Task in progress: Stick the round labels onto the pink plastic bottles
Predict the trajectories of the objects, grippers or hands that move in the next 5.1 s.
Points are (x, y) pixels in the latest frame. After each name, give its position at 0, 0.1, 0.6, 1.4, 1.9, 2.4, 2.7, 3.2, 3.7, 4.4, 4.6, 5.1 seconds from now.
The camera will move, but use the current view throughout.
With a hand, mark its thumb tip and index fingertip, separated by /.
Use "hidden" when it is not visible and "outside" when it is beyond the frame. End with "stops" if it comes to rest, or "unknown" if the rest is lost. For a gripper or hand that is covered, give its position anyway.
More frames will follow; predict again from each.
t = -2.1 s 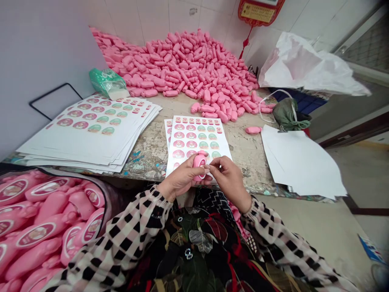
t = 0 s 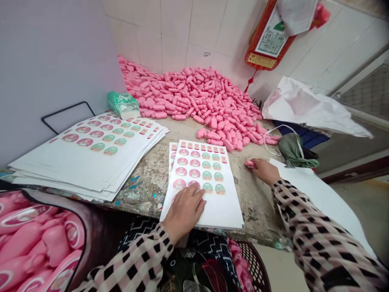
small pink plastic bottle: (250, 164) (246, 168) (231, 212) (192, 211) (192, 211) (193, 210) (193, 211) (194, 210) (193, 211) (197, 218) stops
left hand: (203, 202)/(205, 192) (203, 202)/(206, 191) (208, 195)/(207, 188) (194, 211)/(195, 202) (196, 211)/(192, 204) (194, 213)/(195, 199) (194, 212)/(195, 199) (195, 214)/(199, 197) (196, 213)/(199, 195) (194, 182)/(208, 187) stops
right hand: (253, 168)/(250, 163) (247, 173)/(247, 167) (238, 211)/(228, 199) (211, 200)/(210, 201) (209, 199)/(210, 200) (209, 203)/(210, 205) (208, 200)/(208, 203) (204, 200)/(208, 202) (211, 199)/(213, 200) (208, 203)/(210, 203) (206, 204)/(209, 204) (205, 204)/(207, 206)

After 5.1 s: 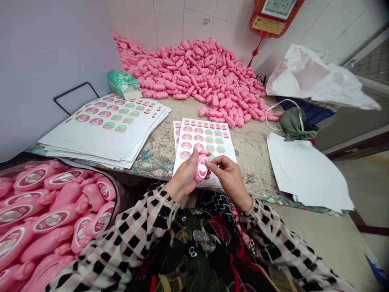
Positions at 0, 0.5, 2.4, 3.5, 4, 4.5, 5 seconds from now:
bunch of small pink bottles: hidden hidden hidden (239, 128) (246, 128) (247, 128) (250, 146)
left hand: (199, 148)/(210, 155) (218, 177)/(214, 158) (239, 171)/(241, 160) (232, 167)/(237, 163) unknown
right hand: (208, 163)/(210, 166) (211, 168)/(213, 170) (250, 177)/(244, 175) (228, 123)/(231, 124) (253, 87)/(252, 91) (246, 101)/(243, 106) (246, 128)/(239, 130)

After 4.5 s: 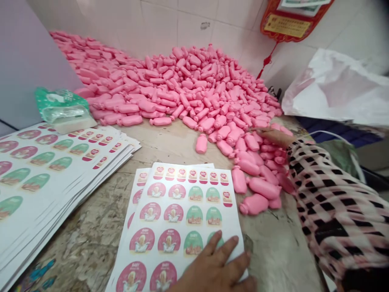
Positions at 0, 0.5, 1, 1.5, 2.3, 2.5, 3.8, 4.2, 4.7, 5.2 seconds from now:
bunch of small pink bottles: (263, 169) (273, 213) (281, 217) stops
left hand: outside/(255, 282) outside outside/(236, 270) outside outside outside outside outside outside outside
right hand: (262, 130)/(257, 135) (266, 185)/(254, 184) (278, 287)/(273, 268) outside outside outside outside outside outside outside

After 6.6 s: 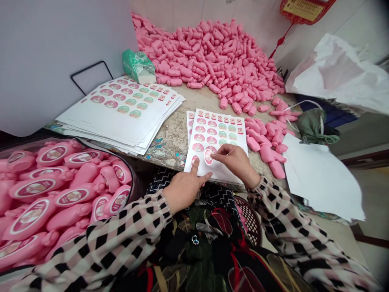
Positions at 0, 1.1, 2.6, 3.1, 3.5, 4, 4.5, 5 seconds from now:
small pink plastic bottle: hidden (174, 166) (179, 166) (192, 169) (255, 206) hidden hidden hidden
small pink plastic bottle: (277, 170) (277, 170) (277, 170) (277, 170) (277, 170) (277, 170) (283, 166) (175, 178)
oval pink label: (209, 156) (176, 166) (180, 168) (193, 177) (257, 211) hidden hidden hidden
left hand: (197, 186)/(211, 172) (166, 141)/(184, 149) (189, 160)/(187, 148) (206, 194)/(193, 150) (199, 195)/(203, 168) (204, 195)/(205, 176) (200, 189)/(202, 174) (188, 166)/(186, 164)
right hand: (212, 155)/(217, 158) (182, 165)/(188, 169) (191, 168)/(194, 169) (190, 171)/(191, 166) (250, 204)/(248, 197) (283, 179)/(281, 181) (271, 162)/(281, 158) (199, 167)/(199, 154)

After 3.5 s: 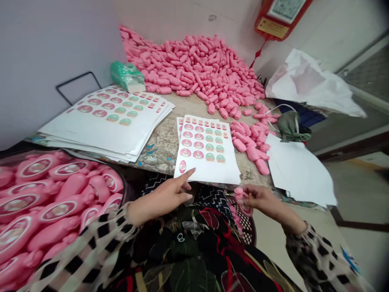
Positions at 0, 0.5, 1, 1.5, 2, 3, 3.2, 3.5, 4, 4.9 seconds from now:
small pink plastic bottle: (263, 166) (263, 166) (266, 163) (167, 182) (179, 179) (187, 185) (188, 185) (189, 185) (189, 186) (171, 169)
oval pink label: (182, 166) (182, 166) (182, 166) (182, 166) (182, 166) (182, 166) (182, 166) (186, 168) (184, 162) (147, 184)
small metal blade: hidden hidden hidden (193, 164) (208, 164) (195, 164) (194, 164) hidden hidden hidden
left hand: (191, 196)/(195, 170) (196, 195)/(197, 178) (192, 191)/(193, 177) (179, 169)/(178, 168) (182, 184)/(187, 177) (181, 185)/(195, 173) (181, 187)/(196, 173) (182, 186)/(197, 171) (180, 187)/(197, 174) (166, 150)/(179, 152)
right hand: (239, 201)/(237, 195) (267, 175)/(267, 178) (256, 161)/(264, 156) (190, 170)/(190, 157) (206, 165)/(207, 157) (198, 163)/(197, 165) (197, 165)/(197, 167) (194, 165)/(197, 167) (195, 157)/(199, 160) (181, 166)/(186, 168)

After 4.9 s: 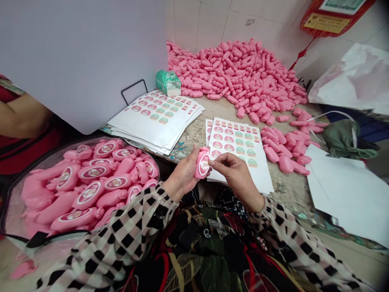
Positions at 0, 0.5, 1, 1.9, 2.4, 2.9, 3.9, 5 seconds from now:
small pink plastic bottle: (202, 164) (202, 164) (204, 164) (214, 175) (251, 192) hidden hidden hidden
oval pink label: (204, 164) (204, 164) (205, 164) (216, 175) (253, 196) hidden hidden hidden
sheet of pink and green stickers: (238, 152) (238, 152) (238, 152) (238, 152) (238, 152) (238, 152) (239, 151) (169, 118)
left hand: (199, 146)/(209, 150) (200, 146)/(209, 149) (201, 145)/(211, 150) (227, 186)/(215, 159) (235, 209)/(234, 170) (232, 192)/(230, 175) (230, 191)/(228, 184) (154, 126)/(156, 125)
right hand: (212, 163)/(215, 165) (211, 162)/(215, 165) (211, 162)/(215, 166) (218, 167)/(217, 170) (260, 187)/(255, 182) (280, 224)/(283, 229) (268, 169)/(270, 170) (245, 180)/(240, 177)

